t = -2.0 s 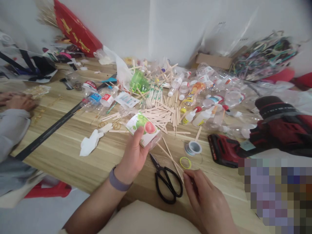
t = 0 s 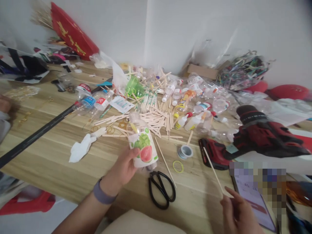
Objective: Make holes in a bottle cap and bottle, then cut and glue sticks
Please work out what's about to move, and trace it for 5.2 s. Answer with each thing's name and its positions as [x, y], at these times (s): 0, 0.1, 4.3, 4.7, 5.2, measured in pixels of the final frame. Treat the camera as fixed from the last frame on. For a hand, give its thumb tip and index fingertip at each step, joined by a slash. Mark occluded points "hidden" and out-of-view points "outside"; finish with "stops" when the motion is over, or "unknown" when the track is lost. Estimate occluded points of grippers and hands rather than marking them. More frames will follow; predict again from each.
clear plastic bottle with guava label: [142, 144] [147, 153] [150, 132] stops
round wooden dowel: [214, 170] [203, 169] [202, 187] stops
left hand: [140, 148]/[144, 137] [142, 155]/[150, 144] unknown
right hand: [219, 196]/[221, 187] [210, 193]/[210, 184] unknown

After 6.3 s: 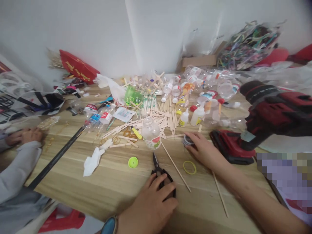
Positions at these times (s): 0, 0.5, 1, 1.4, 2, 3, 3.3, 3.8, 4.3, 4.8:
clear plastic bottle with guava label: [151, 135] [151, 135] [151, 135] [151, 135] [151, 135] [109, 127] [114, 141] [109, 146] [106, 150] [108, 149]
round wooden dowel: [176, 166] [176, 166] [176, 166] [176, 166] [178, 168] [169, 160] [169, 156] hidden hidden hidden
black scissors: [161, 175] [161, 180] [161, 180] [162, 185] [161, 185] [159, 181] stops
left hand: [174, 211]/[174, 205] [153, 171]/[155, 167] [136, 158]/[143, 154] [163, 180]/[165, 173] [161, 175]/[160, 176] [115, 128]/[98, 116] [119, 142]/[107, 130] [113, 151]/[104, 135] [110, 154]/[101, 139] [112, 154]/[102, 139]
right hand: [188, 144]/[182, 133] [192, 161]/[188, 156] [195, 163]/[190, 161] [177, 164]/[173, 159] [179, 160]/[173, 156] [179, 162]/[173, 161] [182, 162]/[175, 160] [144, 147]/[146, 148] [130, 139]/[133, 135] [118, 144]/[121, 141]

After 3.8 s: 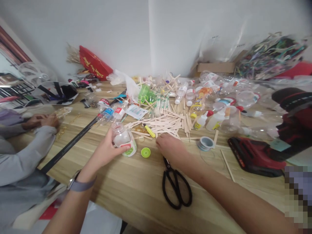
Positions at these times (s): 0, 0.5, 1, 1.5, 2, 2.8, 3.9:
clear plastic bottle with guava label: [124, 140] [121, 143] [123, 142] [130, 128] stops
round wooden dowel: hidden hidden hidden [196, 169] [196, 160] [196, 158] [196, 158]
black scissors: [174, 182] [174, 182] [174, 182] [174, 182] [174, 175] [147, 157] [149, 155]
green plastic ring: hidden hidden hidden [204, 171] [211, 164] [218, 162] [218, 162]
flat popsicle stick: hidden hidden hidden [157, 120] [196, 165] [200, 188] [189, 188]
tan rubber band: hidden hidden hidden hidden [209, 189] [206, 203] [202, 171]
left hand: [129, 144]/[120, 128] [126, 147]/[117, 131] [128, 148]/[118, 132] [135, 134]/[125, 118] [196, 226]/[195, 204] [179, 171]/[188, 167] [152, 168]/[151, 169]
right hand: [159, 145]/[159, 146] [143, 136]/[146, 132] [130, 140]/[133, 137] [161, 124]/[166, 128] [200, 173]/[204, 179] [196, 177]/[205, 197] [209, 181]/[211, 188]

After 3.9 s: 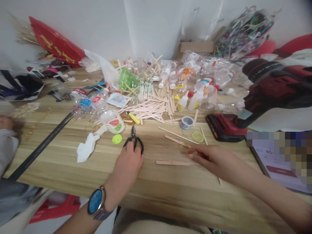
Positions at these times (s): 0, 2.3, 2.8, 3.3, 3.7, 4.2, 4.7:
black scissors: [133, 141] [194, 151] [181, 157] [177, 160] [177, 158] [186, 171] [184, 177]
flat popsicle stick: [173, 163] [174, 163] [172, 163] [170, 164] [170, 166] [170, 160] [173, 155]
left hand: [138, 152]/[138, 154] [171, 187]/[171, 172] [171, 186]/[171, 171] [171, 188]/[170, 173] [176, 199]/[175, 194] [170, 171]/[168, 175] [170, 170]/[173, 174]
right hand: [189, 154]/[191, 160] [193, 156]/[194, 157] [195, 158]/[191, 165] [198, 161]/[190, 168] [196, 165]/[194, 175] [179, 167]/[186, 178] [199, 172]/[183, 162]

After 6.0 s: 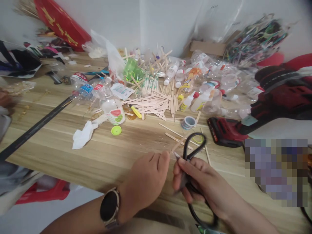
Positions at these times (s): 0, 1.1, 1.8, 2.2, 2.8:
black scissors: [189, 172] [190, 179] [188, 178] [192, 175] [193, 175]
flat popsicle stick: [174, 150] [171, 151] [173, 153] [185, 163] [189, 169]
left hand: [161, 164]/[168, 156] [155, 165]/[162, 163] [158, 163]/[166, 156] [176, 169]/[179, 173] [178, 173]/[184, 183]
right hand: [175, 158]/[168, 177] [179, 165]/[173, 161] [175, 161]/[172, 178] [183, 170]/[177, 188] [186, 175]/[183, 197]

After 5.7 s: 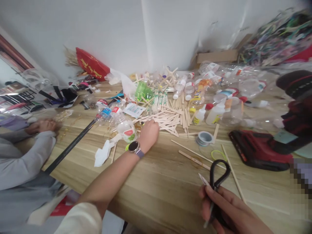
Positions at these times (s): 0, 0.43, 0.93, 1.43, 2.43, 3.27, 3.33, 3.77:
black scissors: hidden [216, 198] [215, 197] [212, 173] [205, 182] [199, 190] stops
flat popsicle stick: hidden hidden [166, 131] [188, 167] [184, 196] stops
left hand: [157, 127]/[156, 130] [156, 126]/[157, 127] [167, 131]/[160, 141] [183, 164]/[182, 180] [177, 205]/[177, 196] [174, 215]/[177, 207] [173, 211]/[177, 202] [174, 217]/[180, 206]

